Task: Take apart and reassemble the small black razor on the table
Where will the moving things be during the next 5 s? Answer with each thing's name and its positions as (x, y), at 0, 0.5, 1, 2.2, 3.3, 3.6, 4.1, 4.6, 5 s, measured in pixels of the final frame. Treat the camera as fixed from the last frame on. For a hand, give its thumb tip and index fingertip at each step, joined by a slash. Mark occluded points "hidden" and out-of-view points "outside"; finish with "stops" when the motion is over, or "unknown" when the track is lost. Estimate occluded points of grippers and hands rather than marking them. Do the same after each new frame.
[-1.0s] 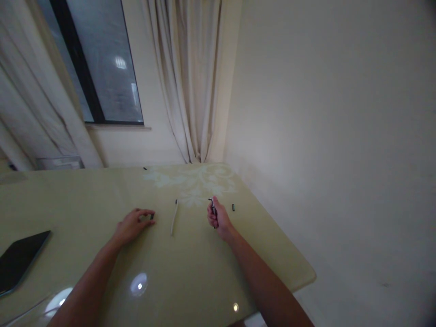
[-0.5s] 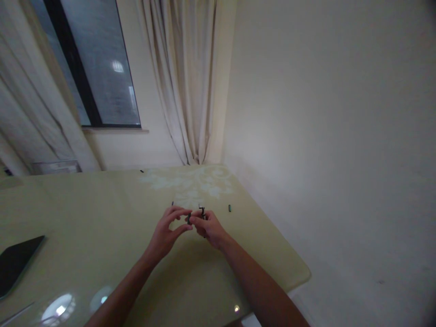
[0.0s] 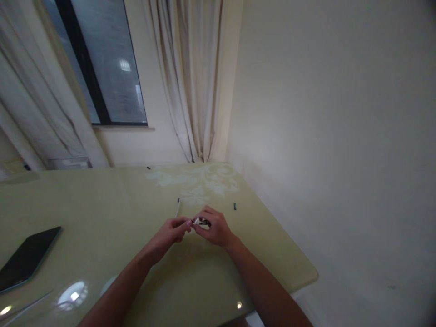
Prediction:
razor blade cartridge: (190, 223) (185, 214) (186, 216) (186, 219) (190, 216) stops
left hand: (192, 221)/(192, 229) (186, 221)/(186, 209) (187, 224)/(187, 210) (188, 225)/(187, 213) (193, 221)/(193, 209) stops
right hand: (194, 226)/(194, 223) (197, 216)/(194, 217) (194, 220)/(190, 220) (192, 222)/(188, 225) (195, 218)/(192, 220) stops

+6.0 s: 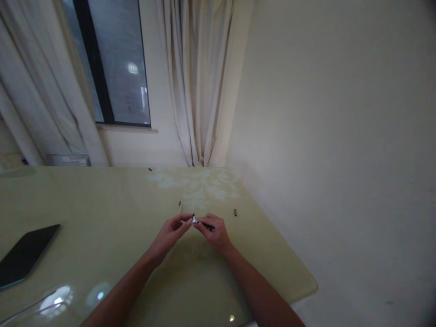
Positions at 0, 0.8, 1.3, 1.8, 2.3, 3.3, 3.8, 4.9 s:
black and silver razor handle: (204, 224) (204, 223) (201, 230) stops
razor blade cartridge: (193, 219) (191, 221) (191, 223) (192, 225) stops
left hand: (192, 221)/(194, 217) (192, 230)/(193, 213) (193, 229)/(195, 215) (192, 226)/(194, 223) (192, 230)/(194, 227) (192, 232)/(194, 229) (192, 233)/(193, 229) (193, 235)/(195, 222)
right hand: (195, 224)/(192, 221) (197, 222)/(195, 231) (198, 221)/(194, 233) (192, 232)/(192, 232) (193, 235)/(195, 233) (193, 236)/(194, 235) (193, 237)/(194, 235) (196, 233)/(196, 237)

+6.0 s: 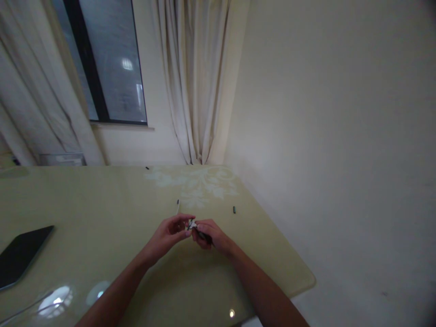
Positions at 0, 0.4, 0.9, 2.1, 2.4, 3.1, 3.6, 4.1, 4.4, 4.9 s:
black and silver razor handle: (202, 234) (202, 233) (202, 233) (199, 232) (199, 231) (206, 226) (233, 207) (231, 208) (232, 207) (239, 207)
razor blade cartridge: (189, 224) (190, 224) (190, 225) (191, 227) (191, 224) (189, 225) (205, 213) stops
left hand: (192, 232)/(194, 218) (192, 232)/(194, 217) (193, 232)/(194, 218) (194, 236)/(195, 222) (194, 232)/(195, 218) (191, 231)/(191, 217) (206, 218)/(208, 208) stops
right hand: (198, 225)/(196, 239) (197, 224)/(200, 240) (196, 224)/(202, 240) (195, 232)/(203, 243) (195, 229)/(202, 242) (204, 218)/(206, 231) (233, 195)/(228, 204) (230, 195)/(223, 201) (231, 195)/(224, 199) (238, 194)/(233, 199)

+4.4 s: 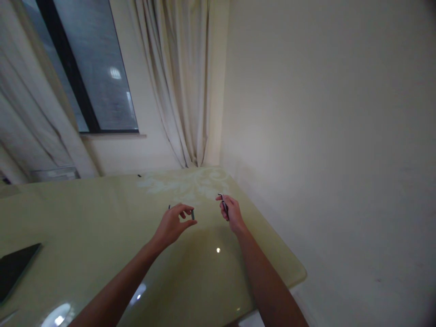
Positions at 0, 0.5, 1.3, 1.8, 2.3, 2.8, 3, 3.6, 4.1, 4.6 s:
black and silver razor handle: (225, 207) (233, 207) (201, 219) (197, 227) stops
razor blade cartridge: (193, 214) (195, 216) (192, 216) (186, 224) stops
left hand: (196, 221)/(194, 211) (198, 222)/(198, 211) (195, 225)/(195, 210) (189, 234)/(189, 217) (190, 237)/(190, 218) (190, 238)/(190, 219) (190, 237)/(190, 219) (190, 237)/(190, 218) (191, 239)/(190, 220) (192, 234)/(190, 218)
right hand: (223, 195)/(216, 200) (230, 193)/(227, 199) (201, 218)/(198, 228) (196, 225)/(193, 238) (195, 226)/(194, 241) (194, 229)/(201, 243) (194, 229)/(196, 242) (194, 227)/(199, 241) (194, 228)/(201, 241) (194, 223)/(203, 237)

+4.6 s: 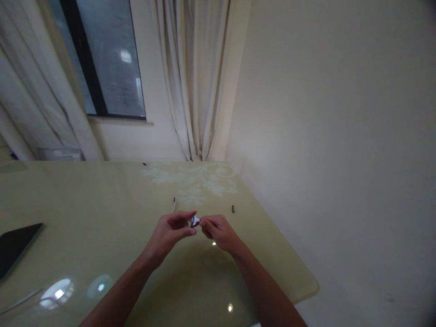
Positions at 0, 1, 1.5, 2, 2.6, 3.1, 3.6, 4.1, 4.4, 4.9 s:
black and silver razor handle: (202, 223) (203, 223) (204, 222) (206, 222) (206, 223) (220, 206) (245, 207) stops
razor blade cartridge: (192, 222) (192, 219) (194, 216) (194, 217) (194, 217) (211, 198) (239, 199) stops
white toothbrush with dark bristles: (174, 206) (174, 206) (174, 206) (174, 206) (174, 206) (174, 206) (175, 212) (233, 208) (249, 207) (251, 208)
left hand: (197, 231)/(196, 214) (196, 226)/(195, 213) (197, 223)/(197, 209) (197, 221)/(196, 211) (197, 222)/(197, 212) (179, 208)/(181, 206) (176, 214)/(172, 221) (230, 206)/(230, 209) (229, 213)/(228, 203) (230, 212)/(228, 207)
right hand: (201, 220)/(208, 235) (197, 219)/(202, 232) (199, 216)/(199, 227) (199, 217)/(197, 227) (199, 216)/(196, 226) (213, 204)/(212, 204) (238, 203)/(243, 207) (230, 193)/(228, 205) (250, 189)/(243, 201) (252, 189)/(246, 203)

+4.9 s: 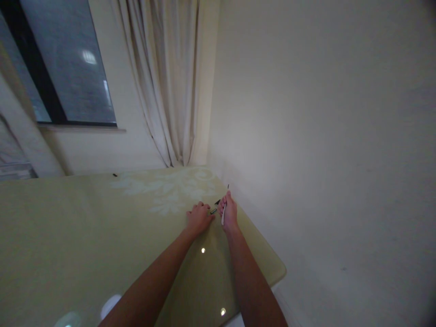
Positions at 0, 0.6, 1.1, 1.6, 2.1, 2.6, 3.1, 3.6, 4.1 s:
razor blade cartridge: (213, 212) (177, 226) (160, 220) (160, 221) (146, 217) (159, 221) (159, 225) stops
white toothbrush with dark bristles: (225, 207) (208, 215) (171, 213) (180, 222) (195, 215) (180, 222) stops
left hand: (211, 214)/(209, 210) (176, 228)/(174, 231) (168, 222)/(169, 220) (162, 222)/(161, 217) (153, 216)/(151, 211) (165, 221)/(165, 217) (164, 222)/(165, 218) (166, 227)/(167, 213) (164, 223)/(171, 217)
right hand: (228, 189)/(224, 203) (206, 197)/(205, 209) (167, 218)/(167, 218) (169, 221)/(171, 226) (187, 203)/(185, 208) (166, 223)/(170, 224) (162, 234)/(163, 217) stops

